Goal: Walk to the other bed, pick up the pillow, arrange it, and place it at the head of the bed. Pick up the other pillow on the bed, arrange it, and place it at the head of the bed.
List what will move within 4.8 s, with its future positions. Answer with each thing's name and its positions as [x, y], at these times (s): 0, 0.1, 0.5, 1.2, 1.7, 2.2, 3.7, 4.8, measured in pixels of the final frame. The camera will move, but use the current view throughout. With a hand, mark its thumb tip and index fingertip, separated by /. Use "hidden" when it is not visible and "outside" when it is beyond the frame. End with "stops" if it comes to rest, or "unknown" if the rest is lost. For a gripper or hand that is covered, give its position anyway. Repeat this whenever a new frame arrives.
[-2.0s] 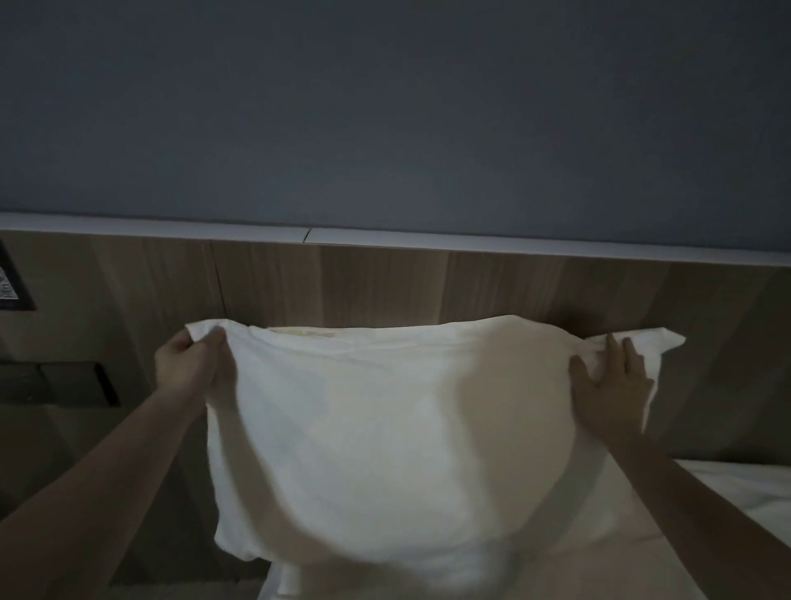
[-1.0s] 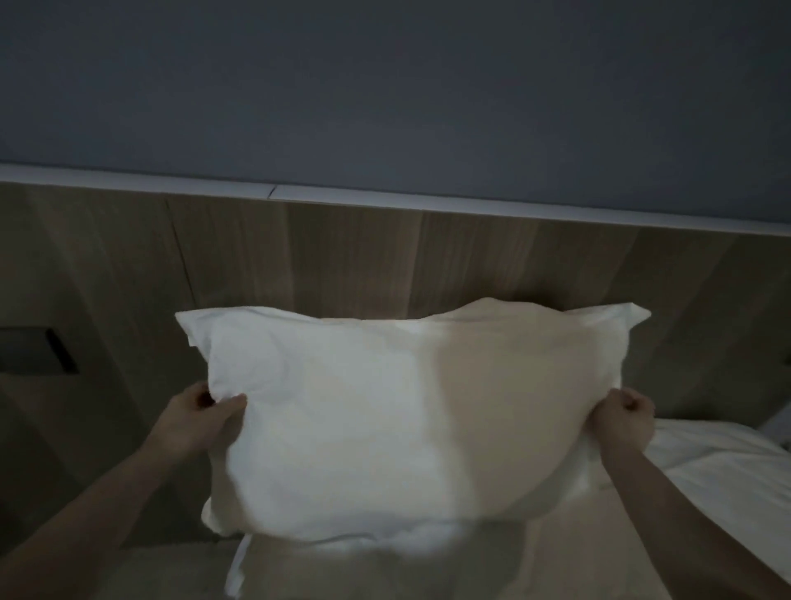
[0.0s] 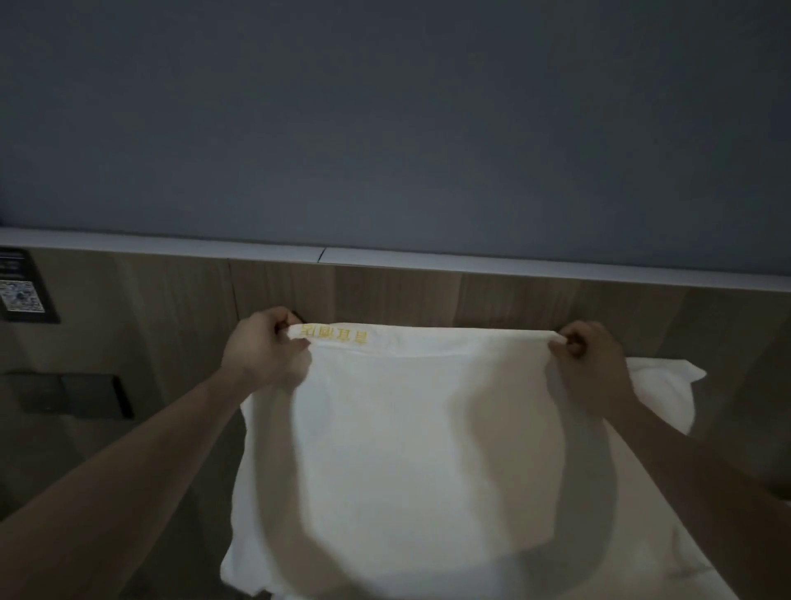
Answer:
white pillow with yellow lettering: [451, 464] [454, 468] [455, 468] [470, 477] stops
left hand: [305, 341]/[300, 336] [305, 347]/[297, 336] [303, 354]/[294, 337] [315, 447]/[307, 397] outside outside unknown
right hand: [553, 346]/[558, 350] [552, 346]/[556, 351] [542, 365]/[552, 345] [496, 413]/[502, 386] [310, 566]/[292, 546] outside/[132, 577] unknown

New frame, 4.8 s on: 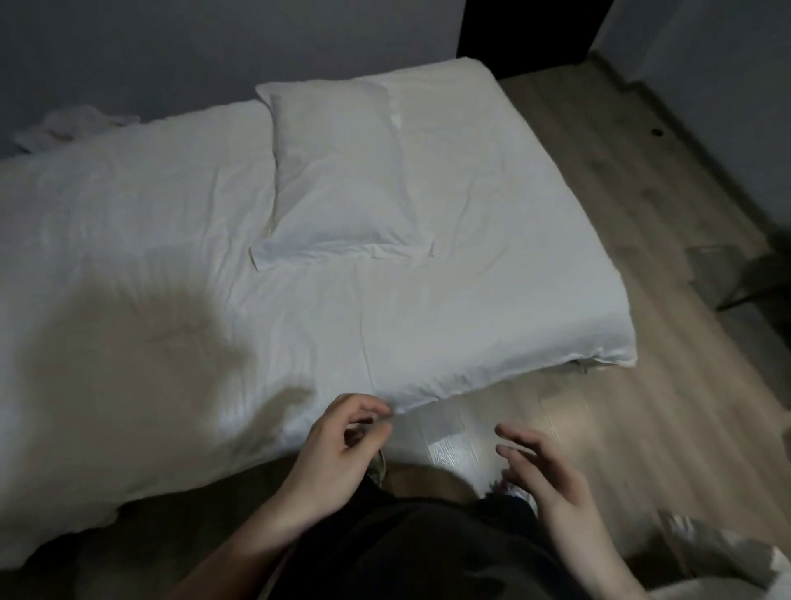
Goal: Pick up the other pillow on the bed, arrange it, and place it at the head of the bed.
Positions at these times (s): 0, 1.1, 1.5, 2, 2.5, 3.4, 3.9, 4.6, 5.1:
left hand: [386, 424]/[390, 416] [658, 266]/[642, 255] [658, 212]/[648, 203] [730, 167]/[721, 154] [706, 122]/[695, 115] outside outside outside outside
right hand: [507, 453]/[500, 431] outside/[756, 259] [732, 199]/[720, 187] [749, 109]/[739, 103] [721, 78]/[706, 78] outside outside outside outside

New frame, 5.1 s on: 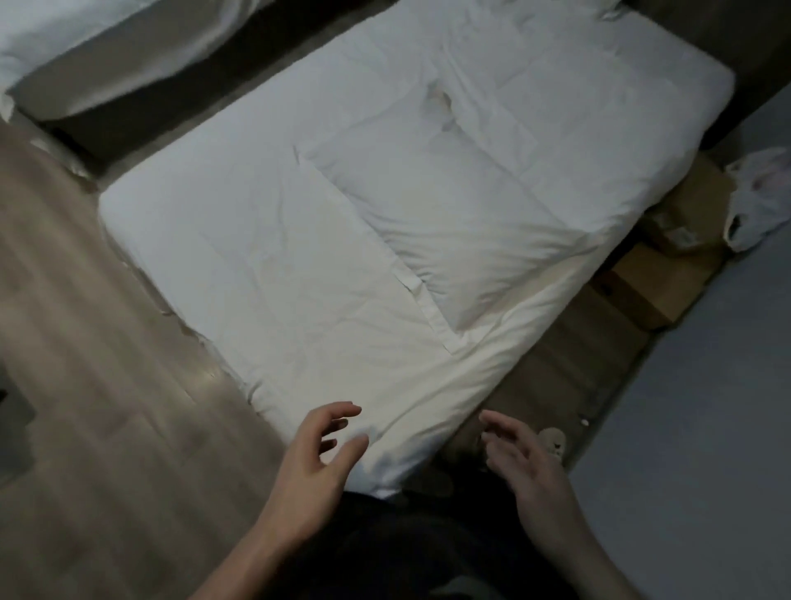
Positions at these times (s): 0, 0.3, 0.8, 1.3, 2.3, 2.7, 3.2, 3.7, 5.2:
white pillow with yellow lettering: [442, 213] [442, 213] [442, 213] [442, 213] [440, 220] [457, 200] [511, 210] [546, 195] [630, 85]
left hand: [360, 437]/[359, 411] [493, 387]/[484, 364] [490, 374]/[476, 354] [462, 285]/[454, 275] [468, 254]/[443, 260] [504, 198]/[481, 187] [557, 156]/[547, 117] [575, 123]/[573, 121] outside
right hand: [485, 447]/[480, 420] [590, 384]/[580, 364] [585, 339]/[573, 318] [600, 247]/[588, 233] [516, 189]/[528, 202] [528, 170]/[523, 158] [641, 180]/[633, 163] [658, 130]/[671, 130] outside

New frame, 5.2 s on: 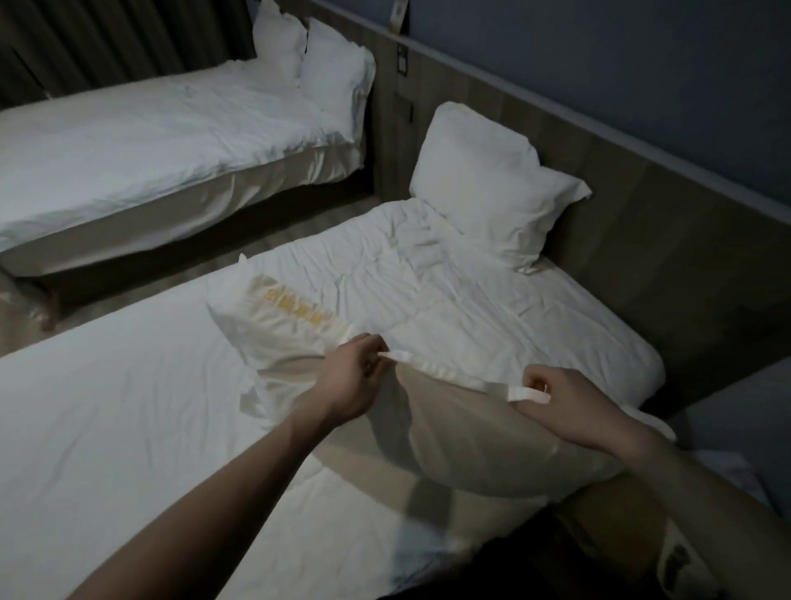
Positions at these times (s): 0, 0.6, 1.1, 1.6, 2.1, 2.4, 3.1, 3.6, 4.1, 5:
white pillow with yellow lettering: [420, 414] [574, 309] [657, 271] [682, 264] [690, 270] [691, 271] [705, 268] [689, 268] [673, 279] [679, 272]
left hand: [388, 357]/[385, 358] [542, 245]/[540, 245] [626, 213]/[621, 215] [667, 211]/[669, 213] [650, 226]/[649, 216] [654, 235]/[658, 215] [679, 231]/[689, 209] [639, 246]/[640, 230] [636, 225]/[614, 244] [628, 256]/[618, 243]
right hand: [512, 402]/[534, 405] [605, 300]/[621, 311] [681, 257]/[698, 269] [712, 259]/[715, 278] [754, 256]/[750, 266] [754, 248]/[750, 260] outside [721, 258]/[729, 257] [713, 274]/[710, 276] [701, 295]/[711, 271]

